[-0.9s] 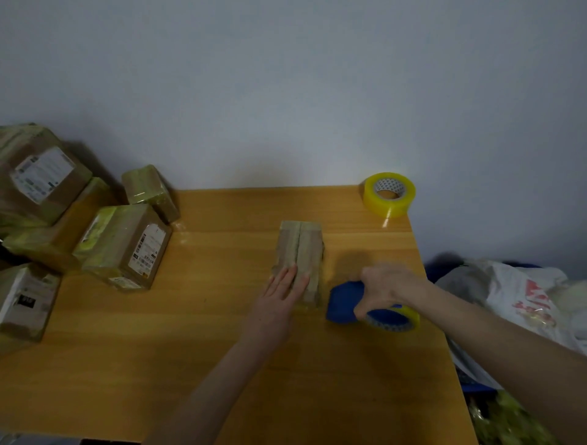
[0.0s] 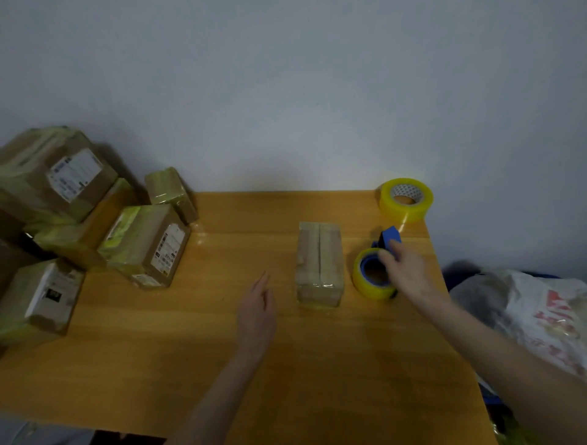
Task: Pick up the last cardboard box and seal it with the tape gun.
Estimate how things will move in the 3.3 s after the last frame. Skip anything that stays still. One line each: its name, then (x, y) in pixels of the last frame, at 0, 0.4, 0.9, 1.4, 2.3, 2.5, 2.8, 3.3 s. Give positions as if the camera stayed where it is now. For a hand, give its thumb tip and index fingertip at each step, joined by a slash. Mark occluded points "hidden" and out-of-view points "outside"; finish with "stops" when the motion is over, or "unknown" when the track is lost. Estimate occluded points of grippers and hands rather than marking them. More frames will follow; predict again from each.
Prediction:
small taped cardboard box: (320, 263) (317, 263) (321, 264) (319, 263) (318, 263) (319, 262) (319, 263) (266, 225)
left hand: (270, 287)/(267, 268) (306, 282)/(298, 268) (304, 281)/(308, 278) (313, 292)/(291, 269) (296, 263)/(292, 257) (315, 267)/(299, 257) (299, 262)/(296, 261) (256, 236)/(243, 224)
right hand: (379, 251)/(381, 254) (320, 281)/(341, 256) (335, 281)/(345, 259) (318, 290)/(341, 259) (333, 263)/(338, 262) (322, 268)/(337, 266) (326, 266)/(345, 260) (262, 239)/(287, 220)

